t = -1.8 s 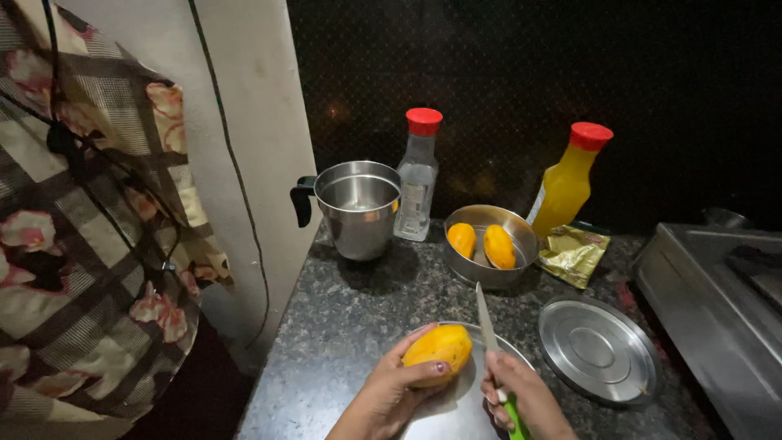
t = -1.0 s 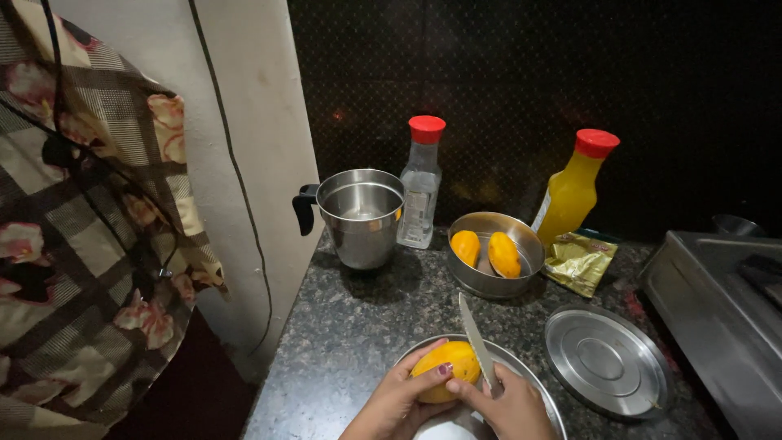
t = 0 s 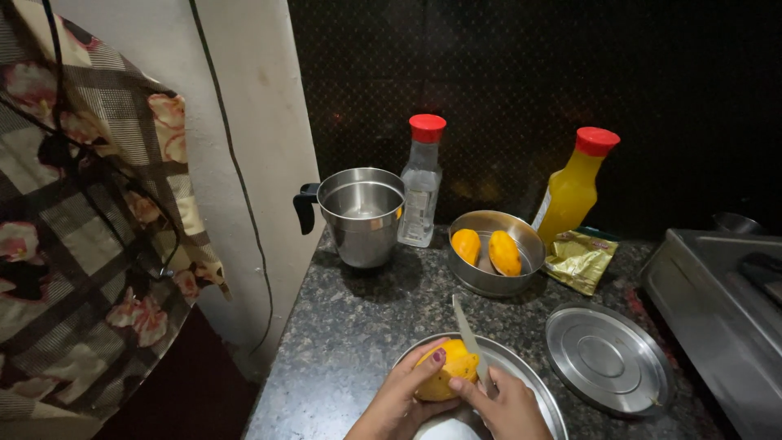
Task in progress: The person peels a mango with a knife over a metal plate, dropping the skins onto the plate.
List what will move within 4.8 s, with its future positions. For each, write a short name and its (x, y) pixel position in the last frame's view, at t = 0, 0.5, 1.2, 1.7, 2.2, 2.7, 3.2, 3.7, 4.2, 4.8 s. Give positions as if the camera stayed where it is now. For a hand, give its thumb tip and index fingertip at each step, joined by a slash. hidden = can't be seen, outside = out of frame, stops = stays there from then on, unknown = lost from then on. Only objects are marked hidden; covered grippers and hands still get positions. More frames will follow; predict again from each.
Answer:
knife with green handle: (484, 370) (483, 372) (478, 373) (474, 373) (470, 375) (474, 373) (471, 375) (471, 378) (464, 379) (487, 371)
strip of mango peel: hidden hidden hidden hidden hidden hidden hidden hidden (464, 376) (485, 367)
left hand: (435, 349)/(451, 345) (430, 345)/(451, 347) (429, 344)/(452, 343) (427, 343)/(455, 343) (420, 338)/(453, 342) (423, 340)/(454, 343) (422, 339)/(456, 346) (412, 337)/(460, 346) (428, 350)/(456, 353) (412, 340)/(435, 337)
right hand: (452, 380)/(467, 370) (448, 382)/(476, 401) (445, 382)/(476, 401) (443, 383)/(479, 403) (443, 386)/(477, 402) (440, 391)/(490, 374) (437, 388)/(478, 369) (452, 383)/(475, 368) (465, 385)/(479, 408) (480, 378)/(494, 409)

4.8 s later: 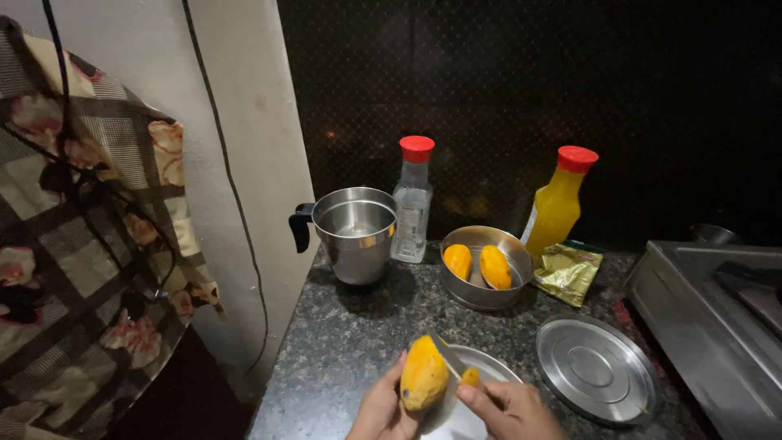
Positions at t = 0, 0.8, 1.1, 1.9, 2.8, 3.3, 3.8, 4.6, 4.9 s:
knife with green handle: (473, 383) (477, 392) (468, 373) (454, 377) (450, 377) (445, 384) (448, 380) (440, 384) (446, 379)
strip of mango peel: (469, 378) (445, 428) stops
right hand: (466, 389)/(480, 420) (449, 400)/(480, 401) (427, 392)/(466, 378) (410, 403)/(456, 377) (411, 408)/(450, 388) (411, 407)/(450, 402) (410, 405)/(453, 393) (413, 393)/(443, 381) (417, 391)/(453, 372)

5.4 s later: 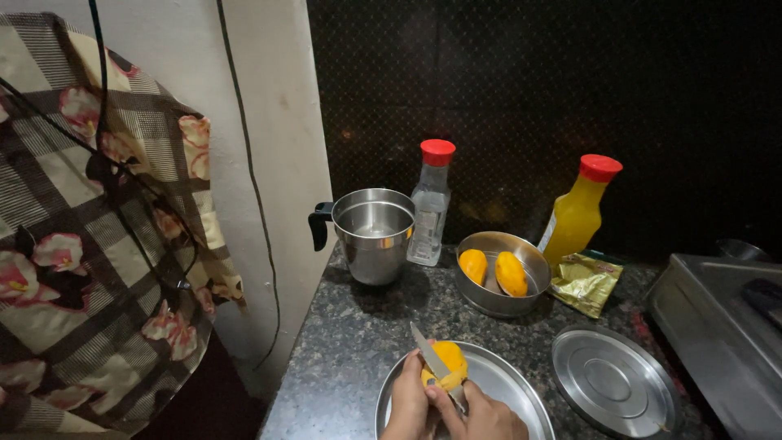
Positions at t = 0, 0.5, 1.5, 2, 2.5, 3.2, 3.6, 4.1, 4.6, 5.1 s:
yellow mango: (445, 368) (443, 369) (442, 365) (430, 366) (422, 370) (422, 375) (422, 380) (435, 379) (421, 377) (436, 386)
knife with green handle: (455, 390) (456, 392) (453, 401) (484, 387) (499, 394) (514, 416) (511, 419) (504, 421) (512, 395) (489, 376)
strip of mango peel: (450, 381) (451, 381) (453, 390) (485, 377) (487, 396) (478, 421) stops
left hand: (417, 353)/(433, 342) (416, 353)/(431, 344) (417, 345)/(428, 340) (412, 350)/(432, 339) (398, 350)/(431, 357) (396, 350)/(424, 357) (401, 360)/(428, 363) (412, 359)/(429, 341) (399, 353)/(438, 360) (415, 366)/(444, 361)
right hand: (434, 393)/(460, 393) (437, 403)/(465, 373) (440, 405)/(464, 408) (477, 384)/(491, 393) (475, 411)/(506, 402) (488, 399)/(510, 407) (486, 405)/(511, 406) (491, 417)/(511, 411) (516, 420)/(509, 411) (478, 377)/(481, 382)

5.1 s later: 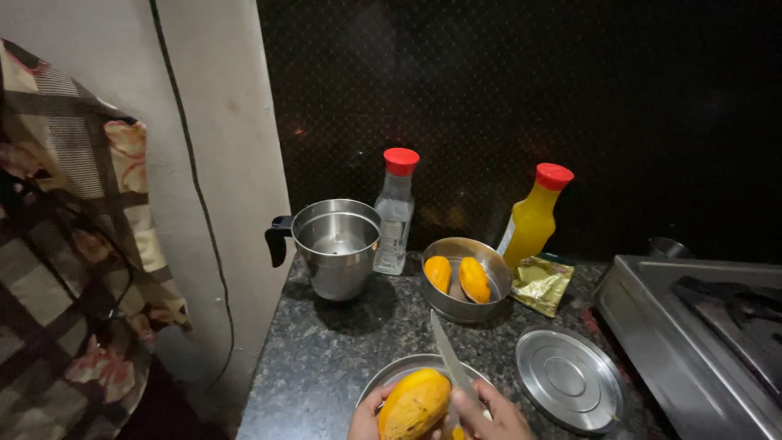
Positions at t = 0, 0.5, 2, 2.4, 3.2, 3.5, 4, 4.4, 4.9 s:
yellow mango: (414, 405) (418, 412) (418, 418) (420, 419) (417, 416) (416, 415) (416, 414) (419, 415) (422, 414)
knife with green handle: (466, 389) (472, 402) (468, 404) (469, 403) (461, 403) stops
left hand: (392, 386)/(421, 378) (397, 391)/(425, 389) (397, 393)/(420, 395) (400, 395)/(424, 398) (395, 392)/(421, 392) (394, 392)/(414, 390) (395, 392)/(415, 390) (395, 395)/(419, 391) (399, 392)/(423, 384)
right hand: (455, 392)/(458, 395) (443, 426)/(464, 402) (433, 430)/(461, 402) (434, 427)/(463, 404) (428, 422)/(466, 428) (427, 421)/(467, 435) (427, 419)/(461, 432) (427, 415)/(463, 439) (428, 421)/(469, 438)

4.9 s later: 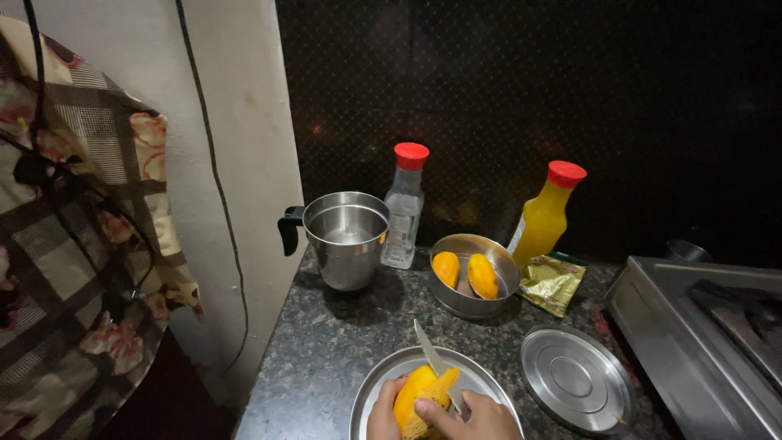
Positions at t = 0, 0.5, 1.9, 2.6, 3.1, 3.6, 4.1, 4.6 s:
yellow mango: (420, 401) (423, 400) (425, 399) (427, 401) (427, 398) stops
right hand: (425, 406)/(466, 427) (425, 405)/(464, 423) (426, 406)/(469, 420) (428, 407)/(466, 414) (428, 407)/(461, 418) (429, 408)/(453, 424) (430, 419)/(456, 414) (423, 432)/(451, 414)

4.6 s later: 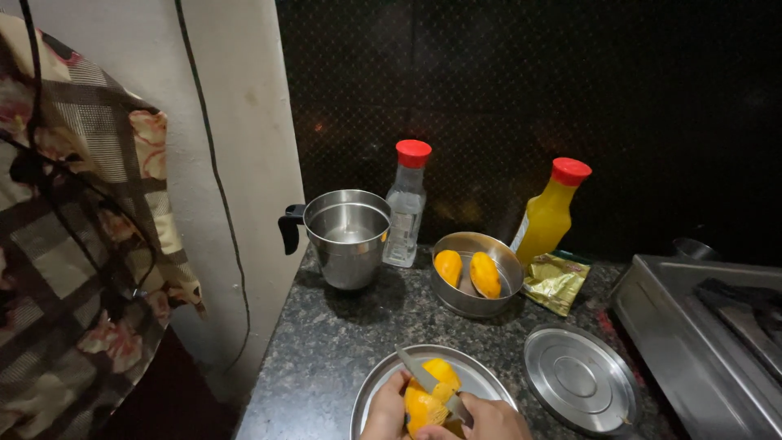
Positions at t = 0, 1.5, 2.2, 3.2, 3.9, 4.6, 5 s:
yellow mango: (431, 394) (434, 388) (433, 387) (410, 378) (413, 375) (415, 373) (421, 384)
knife with green handle: (455, 405) (450, 407) (448, 410) (474, 404) (497, 388) (493, 407) (488, 387)
strip of mango peel: (442, 392) (451, 413) (443, 394) (467, 393) (490, 388) (469, 390) (469, 390)
left hand: (406, 370)/(430, 370) (410, 365)/(430, 364) (409, 366)/(428, 363) (391, 350)/(422, 351) (379, 345)/(426, 357) (428, 380)/(422, 363) (428, 398)/(430, 368)
right hand: (425, 432)/(452, 414) (428, 425)/(439, 393) (425, 422)/(456, 417) (458, 409)/(465, 414) (476, 404)/(503, 375) (499, 375)/(486, 372) (463, 388)/(489, 388)

